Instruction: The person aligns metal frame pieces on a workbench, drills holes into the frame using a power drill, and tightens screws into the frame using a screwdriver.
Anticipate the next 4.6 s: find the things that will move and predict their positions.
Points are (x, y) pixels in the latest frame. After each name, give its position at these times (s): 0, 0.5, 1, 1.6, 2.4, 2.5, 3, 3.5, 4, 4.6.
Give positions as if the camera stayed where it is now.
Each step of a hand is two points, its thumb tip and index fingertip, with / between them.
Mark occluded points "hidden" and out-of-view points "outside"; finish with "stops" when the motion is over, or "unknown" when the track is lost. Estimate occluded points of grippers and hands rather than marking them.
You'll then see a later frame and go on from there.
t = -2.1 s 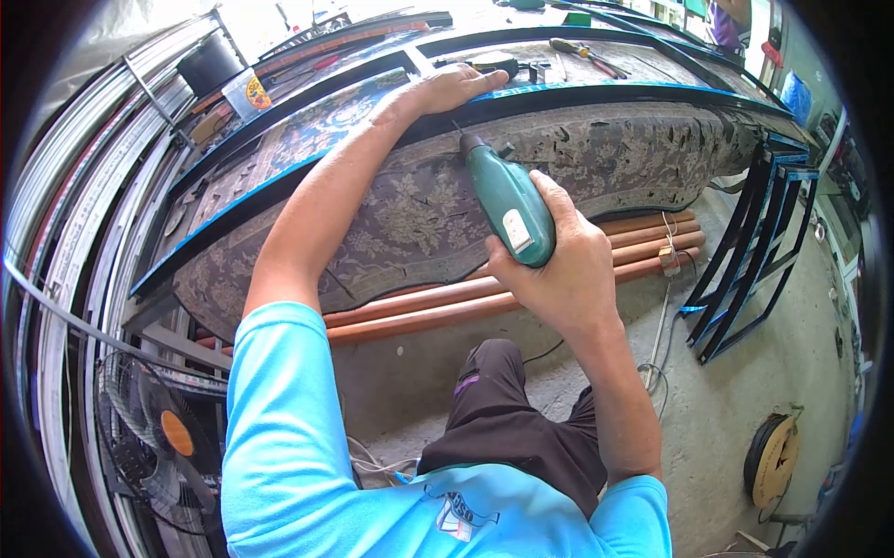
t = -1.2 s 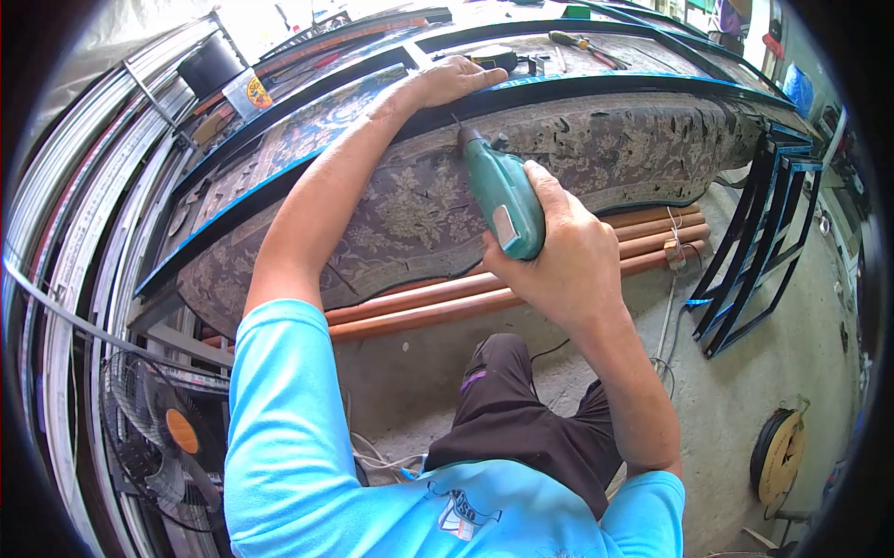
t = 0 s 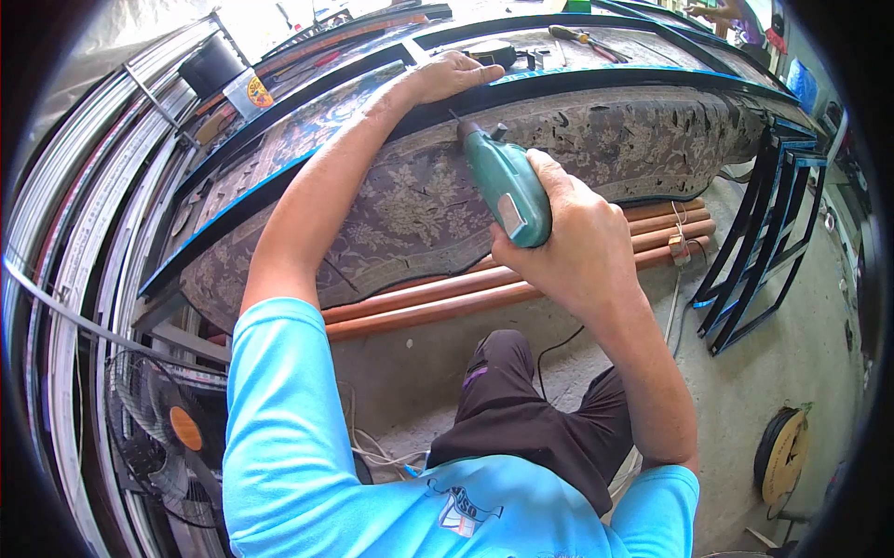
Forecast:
green power drill: (506, 186) (507, 186) (507, 186) (576, 229) (524, 191) (525, 192) (520, 183) (513, 180) (506, 180) (499, 177)
left hand: (503, 75)/(487, 83) (502, 74)/(486, 86) (506, 74)/(489, 81) (493, 52)/(481, 78) (501, 59)/(481, 68) (500, 59)/(486, 67) stops
right hand: (508, 230)/(540, 151) (514, 226)/(545, 157) (512, 229)/(543, 153) (578, 279)/(617, 201) (524, 229)/(548, 156) (530, 229)/(553, 157) (517, 221)/(546, 150) (518, 218)/(538, 145) (514, 218)/(535, 146) (507, 218)/(528, 147)

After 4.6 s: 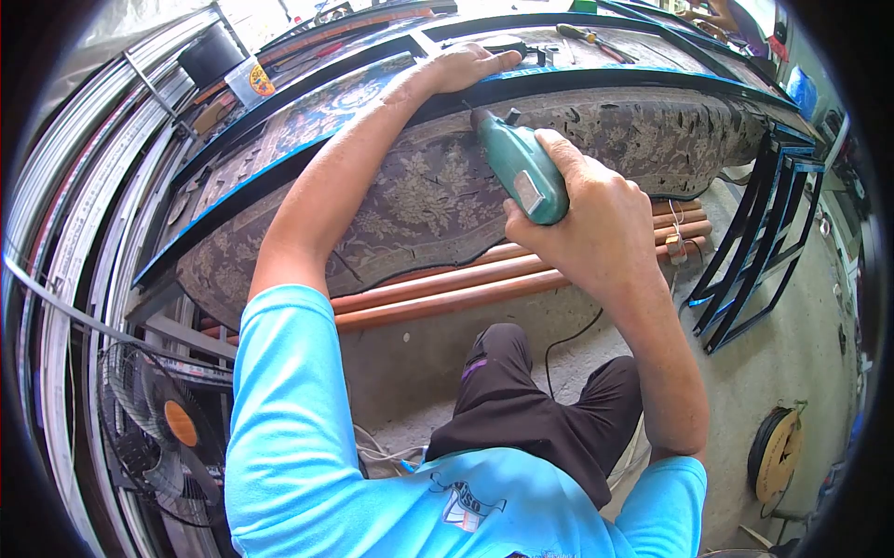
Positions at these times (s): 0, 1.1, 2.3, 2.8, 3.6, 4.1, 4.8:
green power drill: (520, 166) (514, 165) (530, 188) (520, 180) (539, 185) (567, 137) (423, 21)
right hand: (528, 207)/(548, 139) (517, 208)/(542, 136) (530, 225)/(564, 158) (519, 216)/(553, 151) (534, 225)/(570, 159) (568, 193)/(613, 108) (445, 54)/(457, 2)

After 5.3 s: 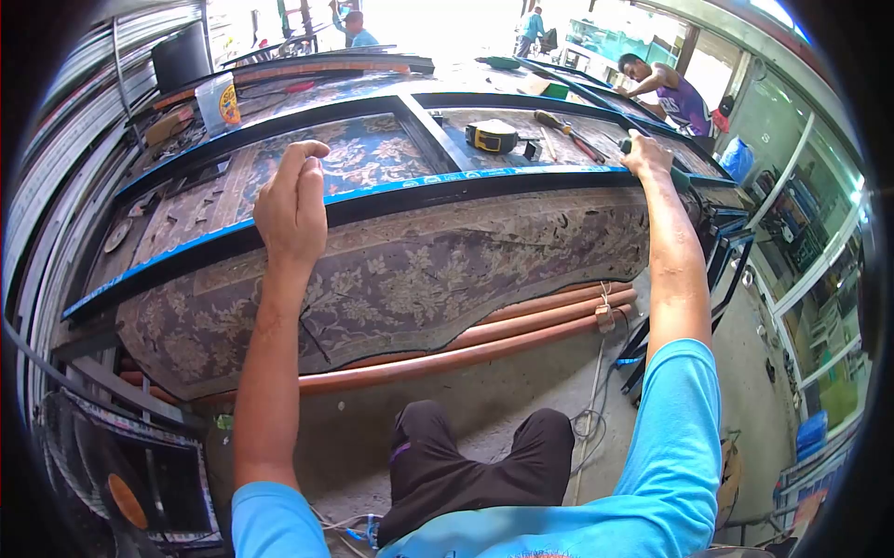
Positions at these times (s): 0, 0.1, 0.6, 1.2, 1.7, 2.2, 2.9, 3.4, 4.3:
green power drill: (670, 170) (666, 174) (644, 161) stops
yellow and black screwdriver: (566, 128) (566, 128) (567, 130) (639, 138) (633, 410) (529, 479) (515, 466) (545, 388) (543, 345)
left hand: (303, 166)/(318, 155) (314, 165)/(327, 154) (348, 157)/(347, 164) (335, 171)/(352, 160) (344, 170)/(358, 161) (343, 170)/(357, 165) (397, 126)/(410, 120) (481, 211)/(479, 206) (490, 213)/(495, 217)
right hand: (630, 155)/(631, 136) (624, 159)/(634, 140) (592, 148)/(593, 139) (677, 151)/(677, 143) (656, 362)/(669, 325) (517, 484)/(516, 484) (507, 482)/(509, 458) (545, 421)/(552, 374) (558, 361)/(562, 319)

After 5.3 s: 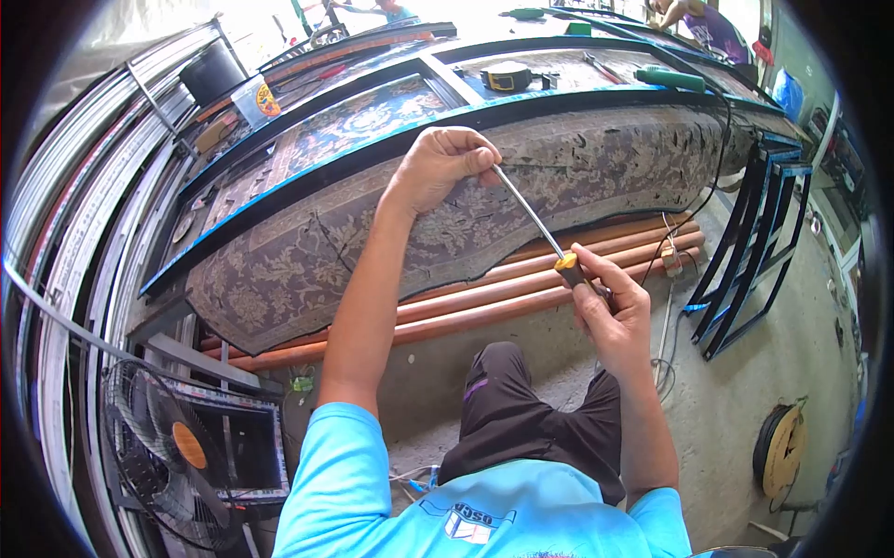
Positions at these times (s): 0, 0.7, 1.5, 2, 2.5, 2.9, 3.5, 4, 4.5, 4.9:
yellow and black screwdriver: (566, 261) (578, 275) (579, 208) (580, 256) (565, 229) (575, 225) (554, 185) (542, 172) (530, 178) (533, 180)
small screw: (493, 163) (504, 179) (542, 132) (526, 172) (479, 149) (491, 156) (496, 133) (486, 128) (495, 126) (491, 112)
left hand: (488, 153)/(494, 158) (506, 176)/(506, 174) (486, 105)/(478, 100) (463, 147)/(462, 138) (473, 150)/(480, 144) (482, 159)/(491, 155) (484, 129)/(500, 129) (467, 129)/(490, 122) (461, 116)/(471, 96) (466, 127)/(462, 103)
right hand: (578, 290)/(574, 250) (601, 318)/(592, 264) (589, 249)/(593, 212) (595, 297)/(599, 259) (582, 263)/(580, 233) (594, 258)/(592, 225) (568, 213)/(569, 185) (554, 195)/(557, 186) (540, 206)/(545, 191) (564, 192)/(552, 184)

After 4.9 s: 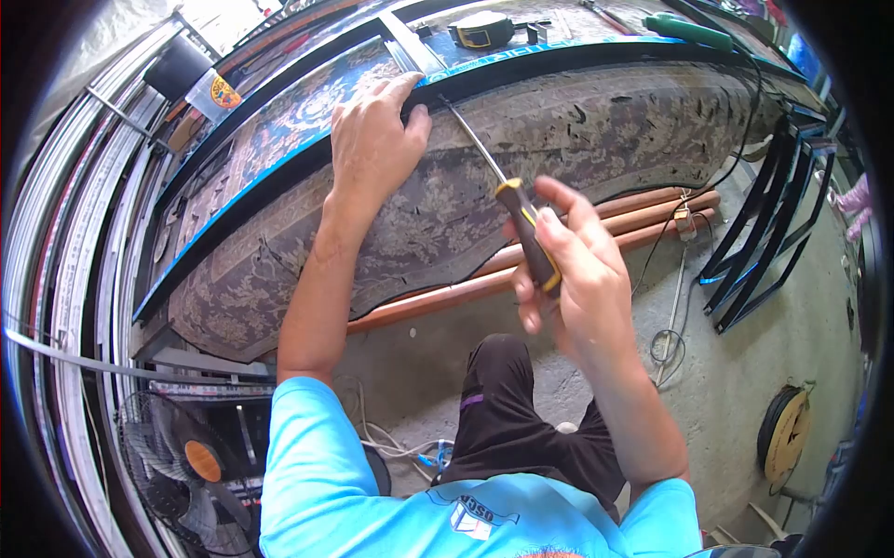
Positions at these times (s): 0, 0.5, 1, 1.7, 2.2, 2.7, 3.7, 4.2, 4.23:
yellow and black screwdriver: (508, 188) (480, 194) (566, 266) (544, 149) (528, 149) (531, 153) (501, 170) (499, 186) (498, 188)
left hand: (422, 109)/(415, 77) (413, 111)/(417, 72) (408, 111)/(409, 112) (445, 101)/(442, 109) stops
right hand: (550, 212)/(538, 186) (501, 228)/(505, 219) (600, 304)/(594, 288) (584, 176)/(572, 187) (558, 178)/(552, 188) (557, 185)/(557, 187) (540, 192)/(521, 215) (552, 218)/(526, 228) (548, 224)/(528, 233)

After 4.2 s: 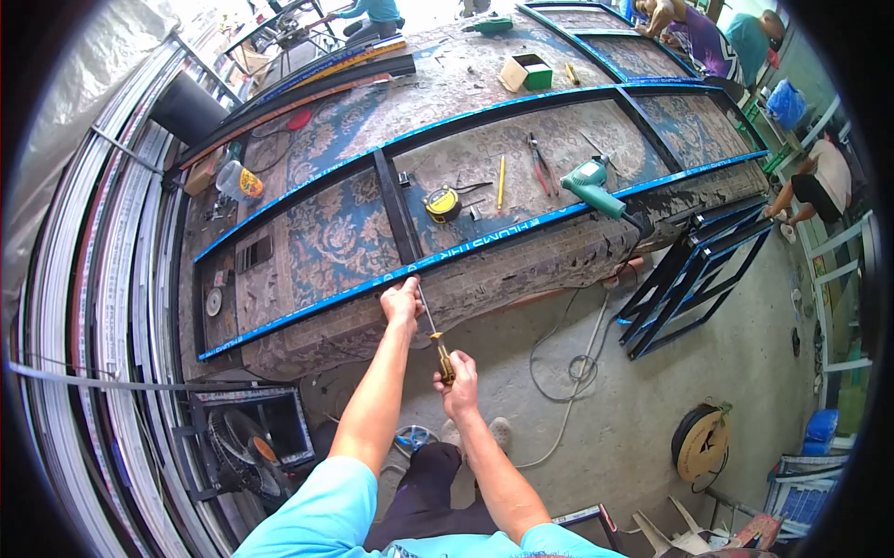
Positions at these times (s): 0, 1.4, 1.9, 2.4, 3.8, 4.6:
right hand: (452, 356)/(447, 354) (445, 356)/(441, 356) (446, 354)/(440, 354) (451, 344)/(441, 349) (441, 349)/(441, 348) (433, 349)/(441, 347)

